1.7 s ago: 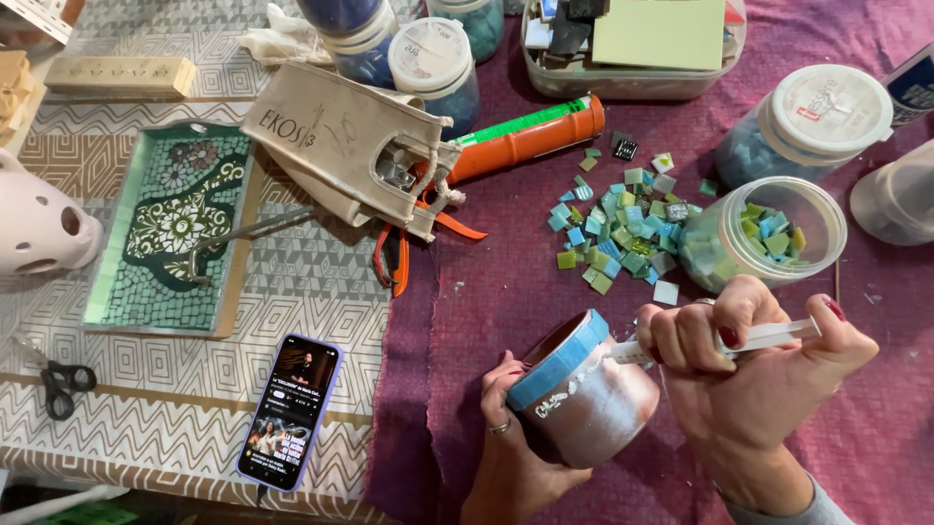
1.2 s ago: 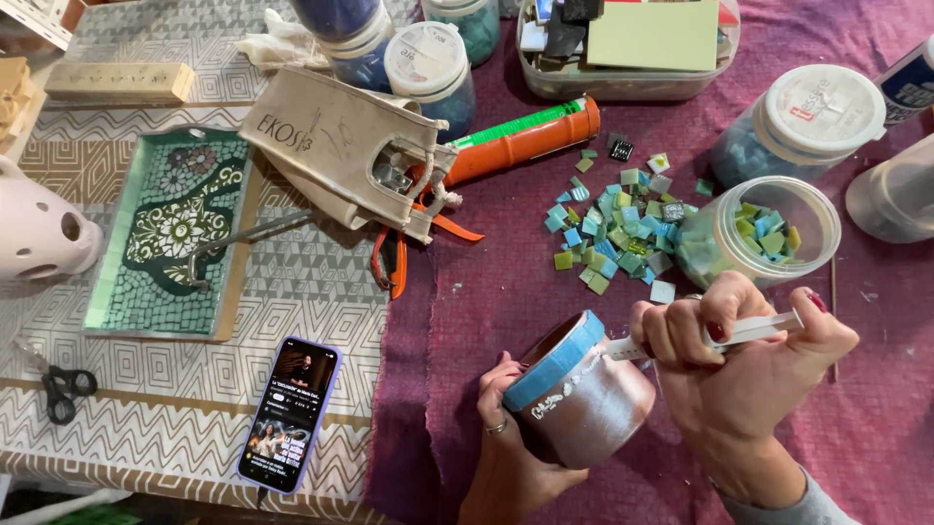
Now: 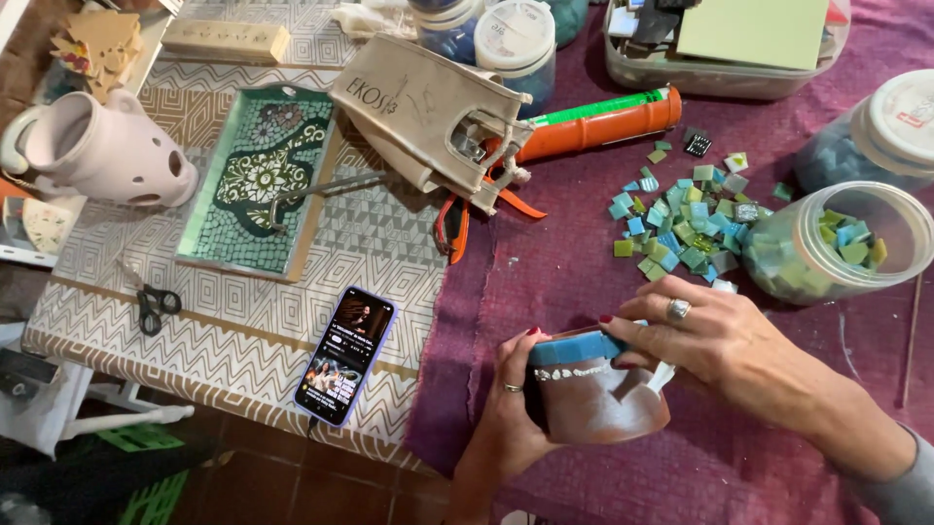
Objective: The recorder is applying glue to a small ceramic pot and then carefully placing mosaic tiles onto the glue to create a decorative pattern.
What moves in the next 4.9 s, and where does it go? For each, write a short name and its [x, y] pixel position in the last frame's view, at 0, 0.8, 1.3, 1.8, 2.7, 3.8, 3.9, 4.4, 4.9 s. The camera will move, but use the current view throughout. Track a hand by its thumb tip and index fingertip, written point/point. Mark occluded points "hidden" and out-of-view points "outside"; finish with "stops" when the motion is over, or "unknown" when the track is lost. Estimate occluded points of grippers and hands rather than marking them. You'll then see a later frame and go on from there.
small terracotta pot with blue tiled rim: [598, 388] [600, 384] [596, 381] [594, 382] [626, 383] [627, 383] [626, 384] [615, 384] [598, 388]
white glue syringe: [686, 340] [680, 347] [670, 368] [673, 368] [692, 347] [682, 360] [680, 362] [679, 366] [665, 385]
light blue square mosaic tile: [598, 344] [597, 348] [593, 344] [590, 342] [619, 341] [623, 338] [622, 337] [598, 289] [570, 284]
left hand: [587, 431]/[541, 331] [579, 424]/[544, 329] [581, 424]/[539, 323] [573, 421]/[539, 327] [603, 376]/[596, 325] [621, 346]/[611, 324] [614, 337]/[608, 323] [597, 286]/[598, 291] [559, 292]/[571, 285]
right hand: [629, 364]/[610, 328] [633, 371]/[607, 334] [660, 385]/[600, 324] [655, 392]/[595, 316] [658, 365]/[628, 328] [652, 365]/[625, 326] [650, 366]/[624, 326] [640, 369]/[622, 327] [635, 375]/[612, 341]

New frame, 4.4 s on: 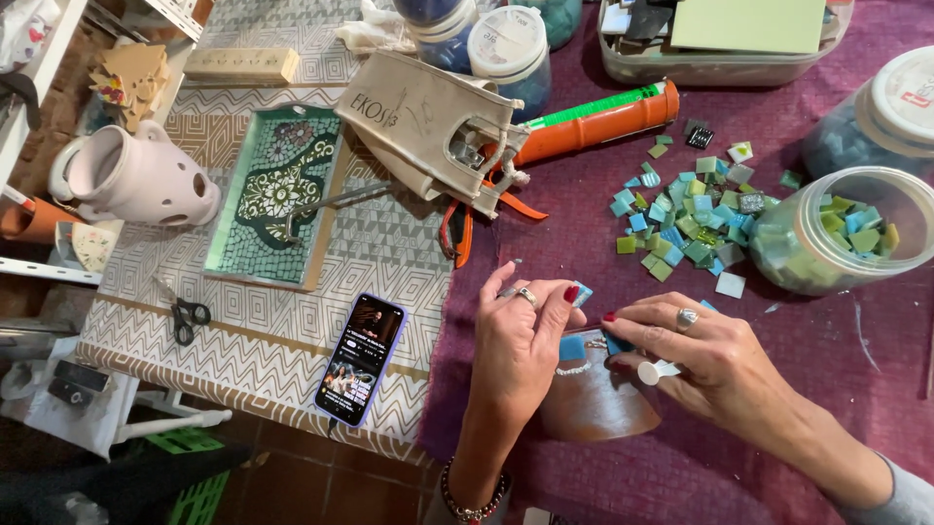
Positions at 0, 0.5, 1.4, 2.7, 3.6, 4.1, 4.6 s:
small terracotta pot with blue tiled rim: [598, 386] [573, 396] [603, 412] stops
white glue syringe: [667, 367] [651, 386] [672, 322] [671, 345] [647, 355] [660, 343] [665, 359]
light blue square mosaic tile: [579, 295] [554, 291] [552, 307] [561, 315] [575, 298] [580, 318] [572, 310]
left hand: [576, 292]/[580, 297] [543, 299]/[556, 291] [539, 309]/[547, 306] [549, 317]/[555, 320] [564, 308]/[572, 306] [569, 329]/[574, 324] [566, 327]/[563, 320]
right hand: [629, 371]/[609, 330] [623, 377]/[598, 345] [658, 340]/[632, 298] [632, 340]/[620, 306] [595, 345]/[589, 317] [607, 321]/[608, 303] [600, 342]/[591, 310]

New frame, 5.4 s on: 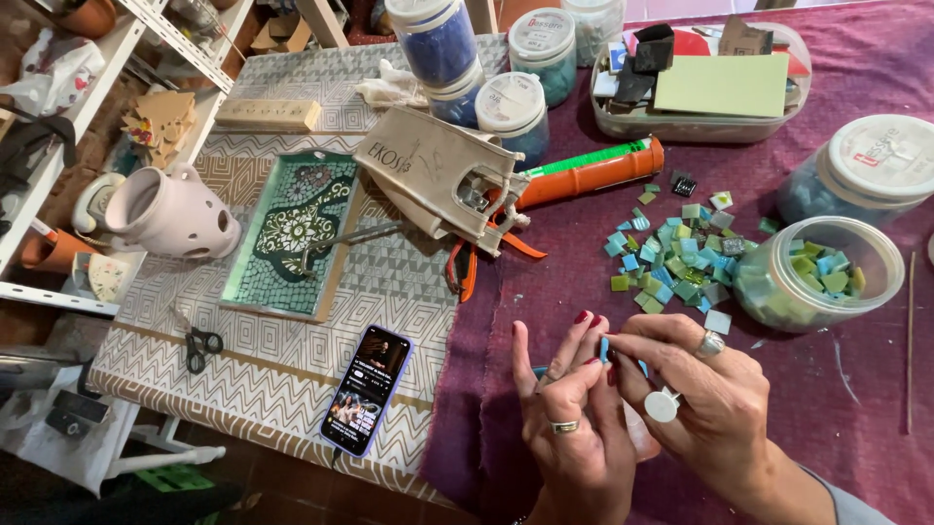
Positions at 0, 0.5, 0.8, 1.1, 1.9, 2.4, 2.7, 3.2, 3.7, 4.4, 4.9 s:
white glue syringe: [671, 397] [695, 398] [708, 350] [716, 317] [666, 367] [664, 373] [714, 328] [690, 358] [711, 331] [750, 333] [714, 311]
light blue square mosaic tile: [604, 349] [619, 357] [590, 341] [583, 334] [601, 323] [613, 327] [612, 323] [625, 318] [636, 327] [623, 323] [601, 310]
left hand: [607, 372]/[601, 379] [617, 371]/[610, 373] [590, 360]/[592, 336] [579, 350]/[569, 343] [603, 345]/[599, 342] [612, 346]/[607, 340] [609, 340]/[590, 312] [624, 343]/[626, 330] [632, 346]/[631, 338] [621, 344]/[626, 305] [608, 323]/[611, 321]
right hand: [619, 367]/[616, 343] [642, 371]/[642, 349] [641, 358]/[641, 351] [667, 299]/[680, 298] [632, 353]/[615, 319] [634, 335]/[634, 319] [669, 316]/[663, 311] [644, 341]/[631, 315] [658, 337]/[652, 318] [700, 337]/[697, 339] [686, 319]/[661, 271]

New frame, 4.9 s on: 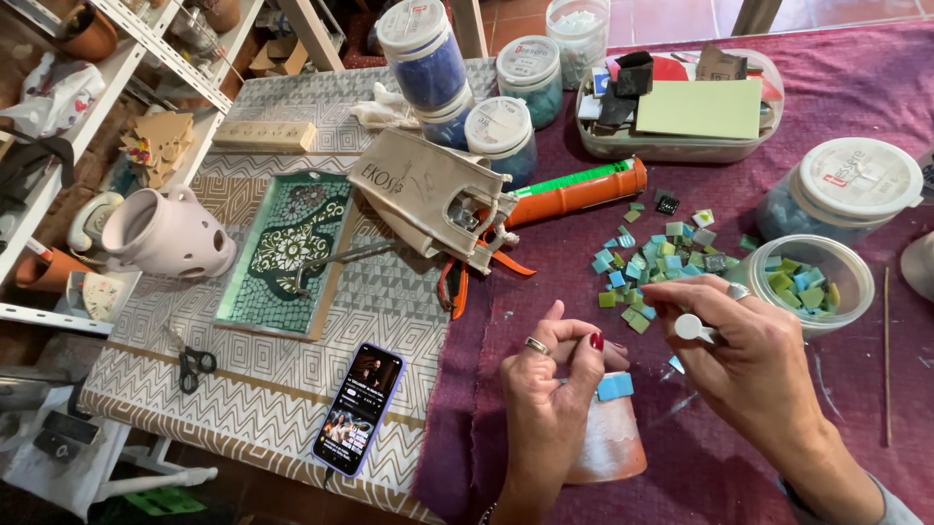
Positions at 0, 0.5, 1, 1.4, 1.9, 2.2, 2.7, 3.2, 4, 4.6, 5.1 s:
white glue syringe: [700, 331] [702, 324] [713, 321] [712, 374] [658, 366] [656, 365] [653, 363] [658, 360] stops
light blue square mosaic tile: [589, 331] [570, 319] [519, 317] [491, 316] [487, 312] [482, 312] [485, 313] [484, 312] [492, 310] stops
left hand: [596, 344]/[599, 342] [558, 319]/[579, 308] [546, 318]/[549, 320] [479, 308]/[491, 306] [487, 314]/[488, 300] [483, 317]/[484, 301] [485, 318]/[486, 302] [485, 317]/[487, 302] [497, 321]/[492, 301] [500, 321]/[492, 300] [497, 315]/[488, 307]
right hand: [673, 339]/[648, 291] [675, 311]/[653, 284] [658, 298]/[681, 315] [792, 367]/[686, 393] [698, 327]/[648, 313] [691, 318]/[658, 310] [694, 313]/[659, 308] [701, 313]/[667, 309] [712, 311]/[677, 303] [713, 314]/[678, 301] [710, 305]/[673, 290]

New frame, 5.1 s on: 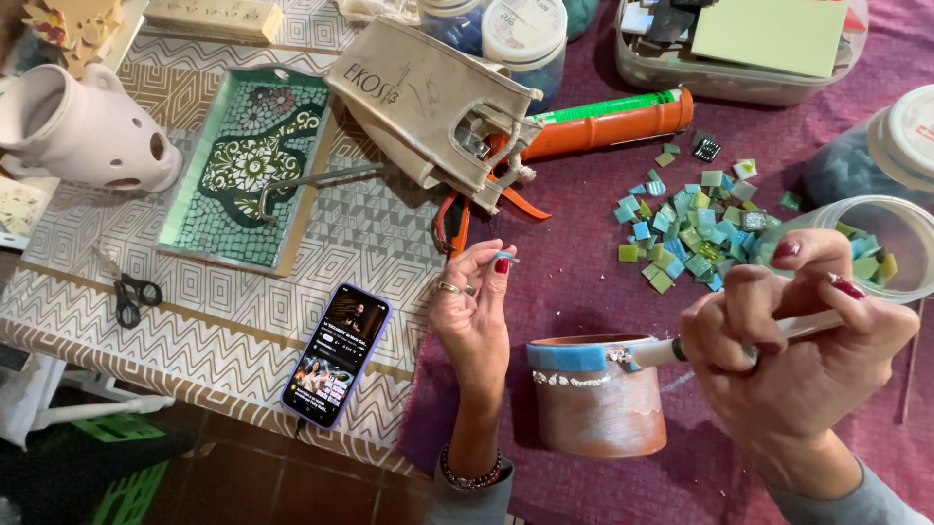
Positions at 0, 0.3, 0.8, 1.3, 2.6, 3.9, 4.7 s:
white glue syringe: [734, 340] [753, 340] [746, 398] [777, 377] [786, 375] stops
light blue square mosaic tile: [504, 257] [511, 267] [527, 306] [591, 367] [588, 358] [618, 355] [620, 361]
left hand: [507, 267]/[497, 256] [508, 268]/[498, 254] [538, 338]/[526, 299] [580, 381]/[583, 365] [656, 445]/[570, 330] [635, 431]/[592, 335] [614, 378]/[616, 350]
right hand: [835, 283]/[798, 261] outside/[813, 266] [690, 449]/[687, 411] [716, 439]/[721, 409] [624, 394]/[615, 369] [681, 378]/[654, 341] [636, 385]/[652, 336]

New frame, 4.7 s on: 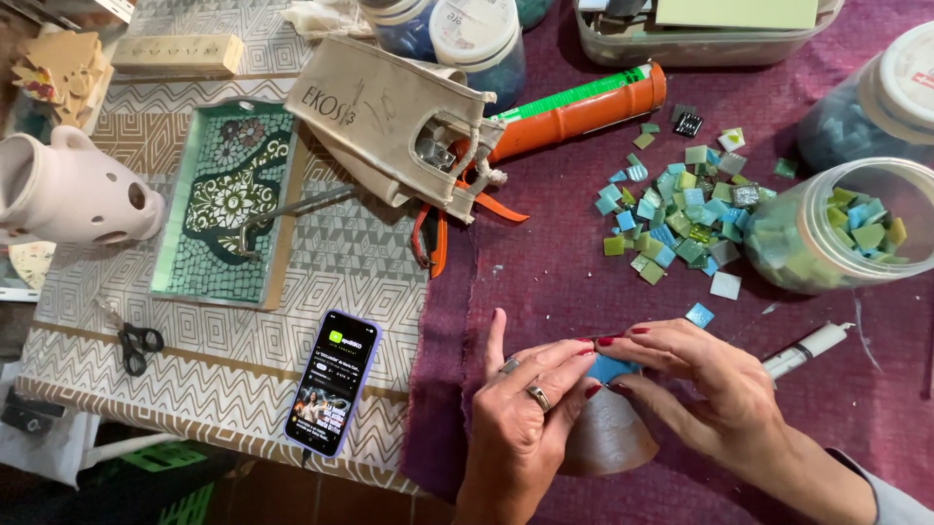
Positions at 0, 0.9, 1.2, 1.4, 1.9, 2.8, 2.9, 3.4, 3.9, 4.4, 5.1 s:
white glue syringe: [797, 353] [797, 353] [797, 353] [797, 353] [797, 353] [797, 353] [797, 353] [797, 353] [797, 353] [797, 353] [828, 393]
light blue square mosaic tile: [609, 367] [613, 368] [615, 364] [624, 363] [618, 364] [598, 372] [598, 372] [626, 354] [629, 357] [640, 353] [640, 353]
left hand: [598, 390]/[598, 361] [599, 388]/[607, 361] [599, 386]/[611, 361] [603, 386]/[614, 345] [605, 388]/[621, 359] [512, 358]/[541, 321] [486, 391]/[491, 308] [600, 451]/[485, 363] [615, 459]/[513, 379] outside/[487, 420] unknown
right hand: [630, 389]/[639, 339] [627, 385]/[634, 328] [632, 387]/[632, 317] [641, 398]/[651, 297] [642, 387]/[631, 364] [636, 501]/[658, 360] [647, 471]/[670, 349] [682, 447]/[671, 375] [698, 445]/[670, 380] [821, 417]/[805, 384] [815, 422]/[805, 384]

